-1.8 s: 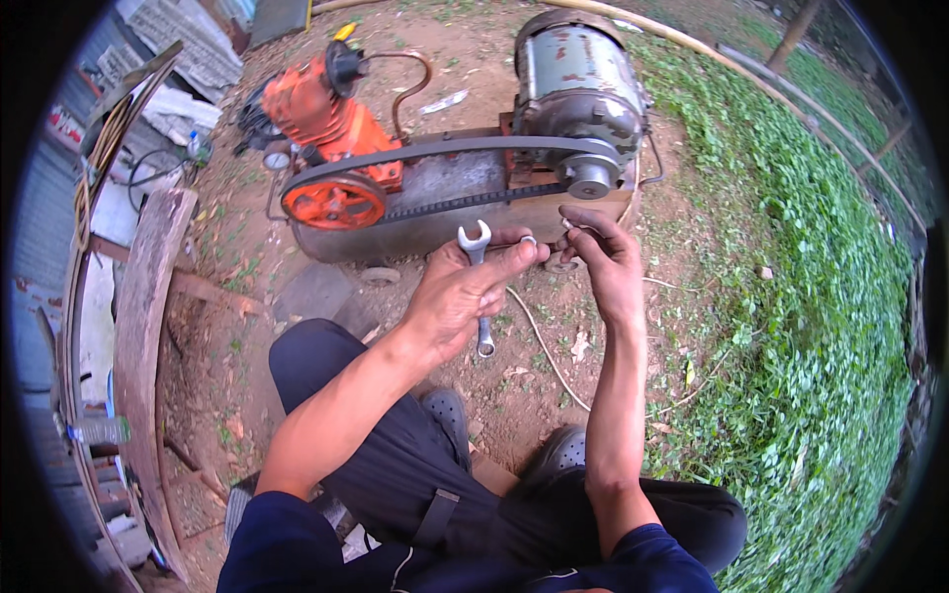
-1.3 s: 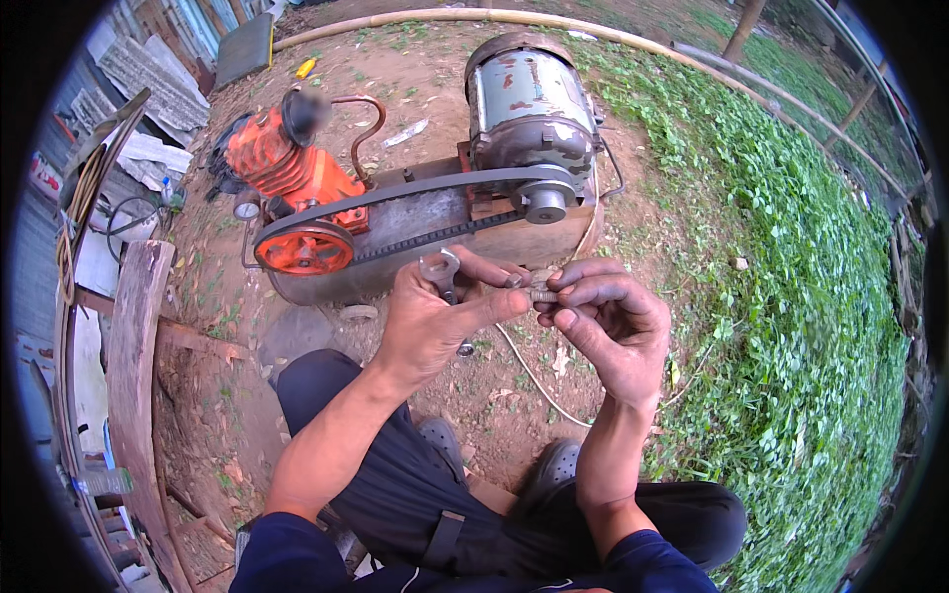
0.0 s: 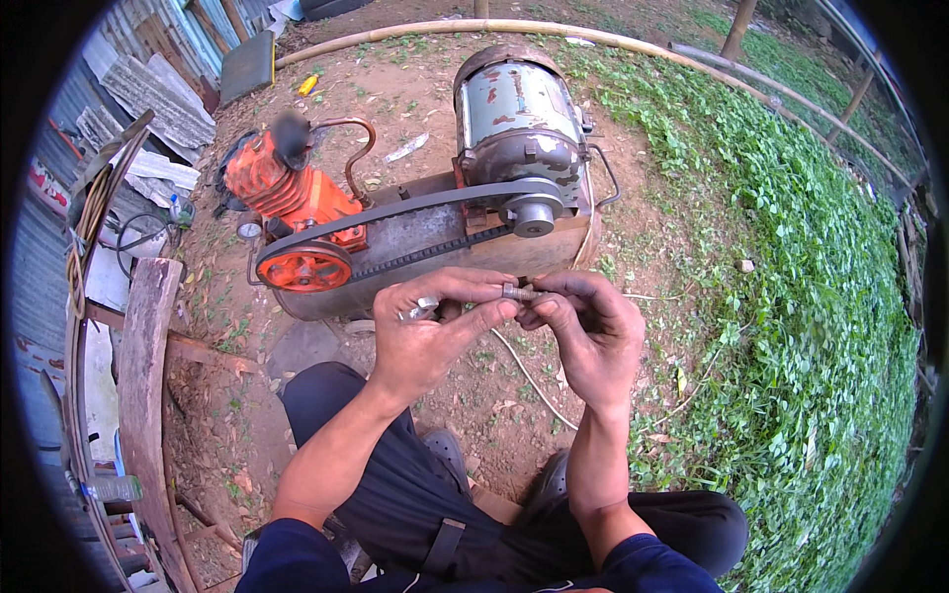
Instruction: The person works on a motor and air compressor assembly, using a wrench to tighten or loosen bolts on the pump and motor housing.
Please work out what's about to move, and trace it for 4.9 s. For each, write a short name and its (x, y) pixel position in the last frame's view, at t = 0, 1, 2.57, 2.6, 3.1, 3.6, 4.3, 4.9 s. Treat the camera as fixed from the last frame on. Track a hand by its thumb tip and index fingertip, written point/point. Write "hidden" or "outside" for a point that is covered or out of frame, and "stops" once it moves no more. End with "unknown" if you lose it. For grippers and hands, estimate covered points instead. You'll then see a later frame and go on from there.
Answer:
silver combination wrench: (423, 310) (428, 309) (276, 374) (270, 380) (248, 392) (260, 361) (223, 322) (512, 303)
short steel bolt: (526, 295) (518, 284) hidden hidden hidden (156, 305) (136, 284) hidden
small hex nut: (509, 291) (502, 283) hidden hidden hidden (154, 308) (134, 285) hidden
left hand: (503, 312)/(496, 295) (501, 299)/(493, 289) (283, 308)/(273, 299) (275, 311)/(265, 300) (211, 334)/(224, 331) (167, 295)/(167, 296) (161, 270)/(154, 272) (488, 220)/(480, 216)
right hand: (536, 300)/(540, 283) (532, 279)/(528, 283) (303, 271)/(319, 314) (294, 276)/(312, 318) (257, 404)/(265, 401) (265, 373)/(267, 373) (225, 328)/(225, 326) (497, 312)/(537, 307)

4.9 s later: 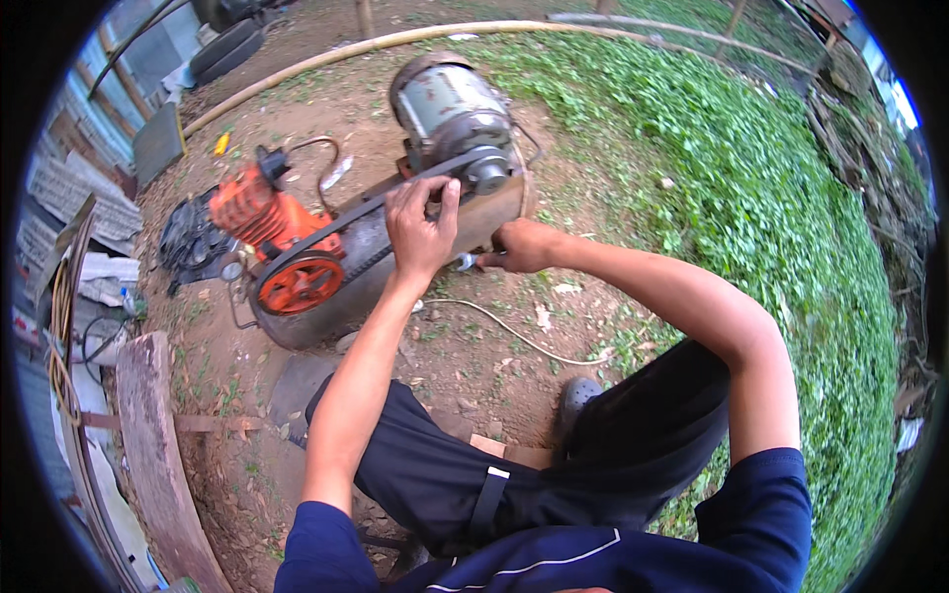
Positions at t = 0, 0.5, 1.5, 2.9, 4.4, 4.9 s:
silver combination wrench: (486, 258) (526, 186) (531, 168) (519, 163) (501, 146) (542, 146)
small hex nut: hidden (502, 179) (509, 162) stops
left hand: (459, 183)/(451, 184) (500, 161)/(489, 154) (498, 131)/(471, 96) (488, 136)/(466, 91) (488, 150)/(439, 90) (490, 142)/(433, 89)
right hand: (478, 266)/(506, 256) (519, 191)/(529, 190) (534, 172)/(539, 170) (515, 166)/(525, 173) (491, 130)/(500, 127) (545, 150)/(570, 159)

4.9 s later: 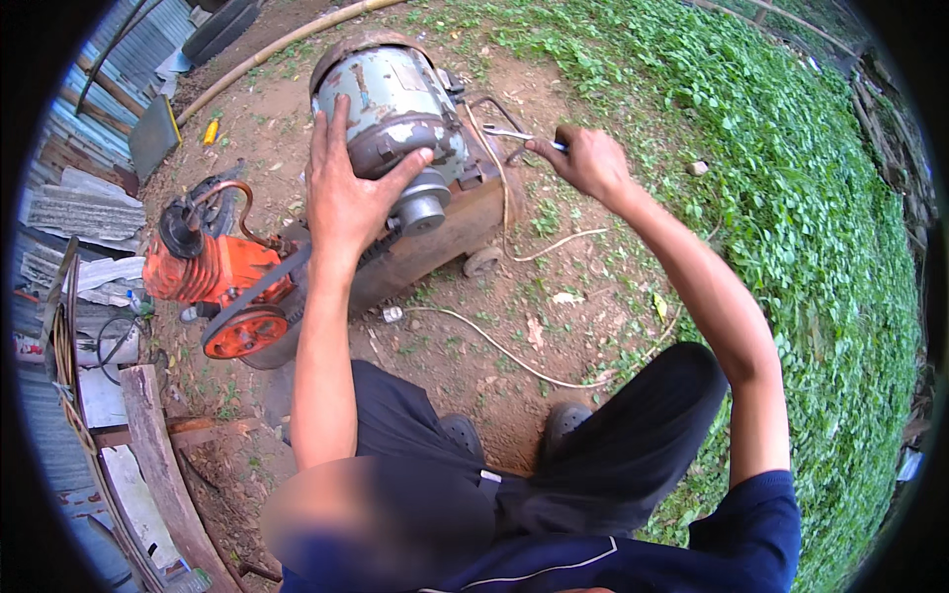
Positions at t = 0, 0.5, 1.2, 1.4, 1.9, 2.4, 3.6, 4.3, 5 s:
silver combination wrench: (526, 138) (492, 188) (455, 204) (447, 205) (460, 202) (596, 147) (581, 130) (468, 204) (549, 147)
right hand: (529, 146)/(567, 153) (495, 204)/(509, 209) (444, 213)/(457, 222) (434, 208)/(434, 223) (446, 205)/(441, 219) (594, 148)/(583, 159) (587, 138)/(577, 153) (462, 213)/(460, 222) (550, 153)/(547, 171)

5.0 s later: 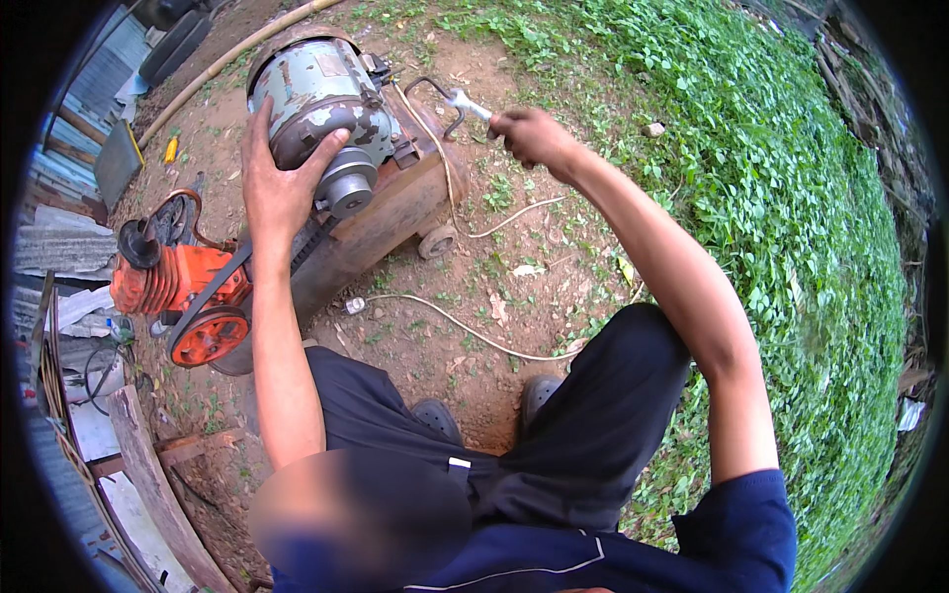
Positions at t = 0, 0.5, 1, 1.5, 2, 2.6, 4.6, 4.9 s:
silver combination wrench: (485, 116) (422, 183) (396, 188) (436, 153) (437, 157) (454, 122) (445, 130) (438, 140)
right hand: (485, 121)/(486, 140) (421, 185)/(421, 203) (390, 183)/(384, 204) (433, 156)/(448, 172) (438, 159)/(451, 166) (450, 125)/(467, 128) (448, 132)/(460, 137) (443, 139)/(458, 142)

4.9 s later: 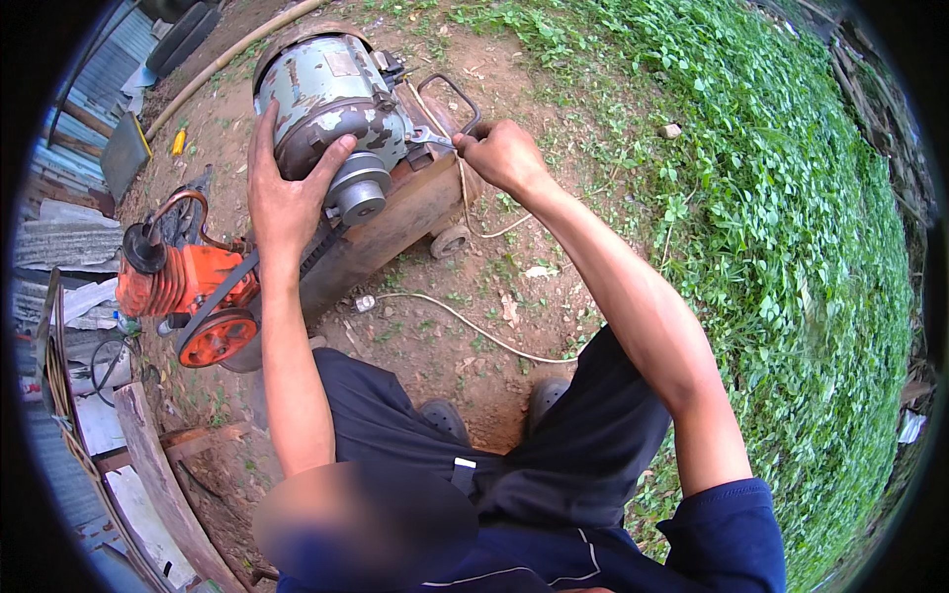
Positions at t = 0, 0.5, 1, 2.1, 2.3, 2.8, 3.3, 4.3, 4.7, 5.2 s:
silver combination wrench: (452, 141) (453, 145) (457, 143) (446, 143) (481, 96) (421, 111) (423, 125) stops
right hand: (457, 141)/(472, 143) (459, 139)/(475, 144) (463, 135)/(477, 140) (448, 140)/(465, 137) (477, 104)/(492, 108) (403, 145)/(415, 130) (403, 151)/(407, 134) stops

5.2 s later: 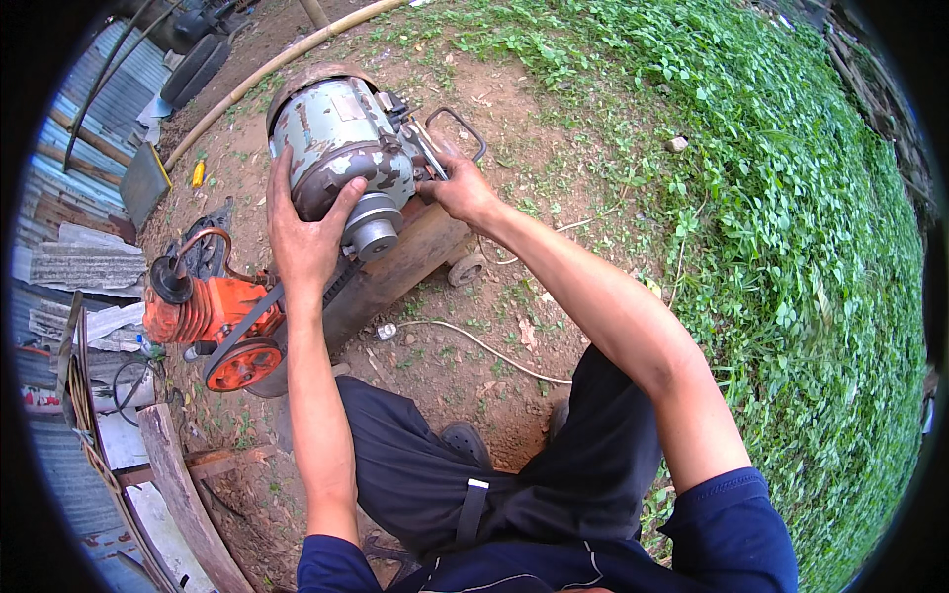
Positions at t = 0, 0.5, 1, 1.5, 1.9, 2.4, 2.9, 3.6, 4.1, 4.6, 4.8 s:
silver combination wrench: (432, 157) (427, 161) (470, 126) (413, 153) (311, 208) (503, 120) (449, 163) (437, 165) (440, 171) (459, 165) (459, 164)
left hand: (361, 185)/(289, 151) (361, 184)/(288, 151) (351, 183)/(284, 155) (395, 201)/(374, 178) (287, 248)/(286, 229) (364, 256)/(383, 261) (424, 198)/(435, 202) (418, 189)/(425, 197) (412, 190)/(421, 194) (438, 186)/(428, 185) (433, 186)/(423, 192)
right hand: (415, 187)/(415, 167) (412, 185)/(414, 172) (446, 139)/(446, 139) (396, 186)/(397, 171) (301, 228)/(301, 230) (477, 121)/(474, 134) (448, 171)/(456, 167) (439, 174)/(443, 172) (441, 182)/(451, 184) (459, 172)/(467, 172) (461, 173)/(471, 173)

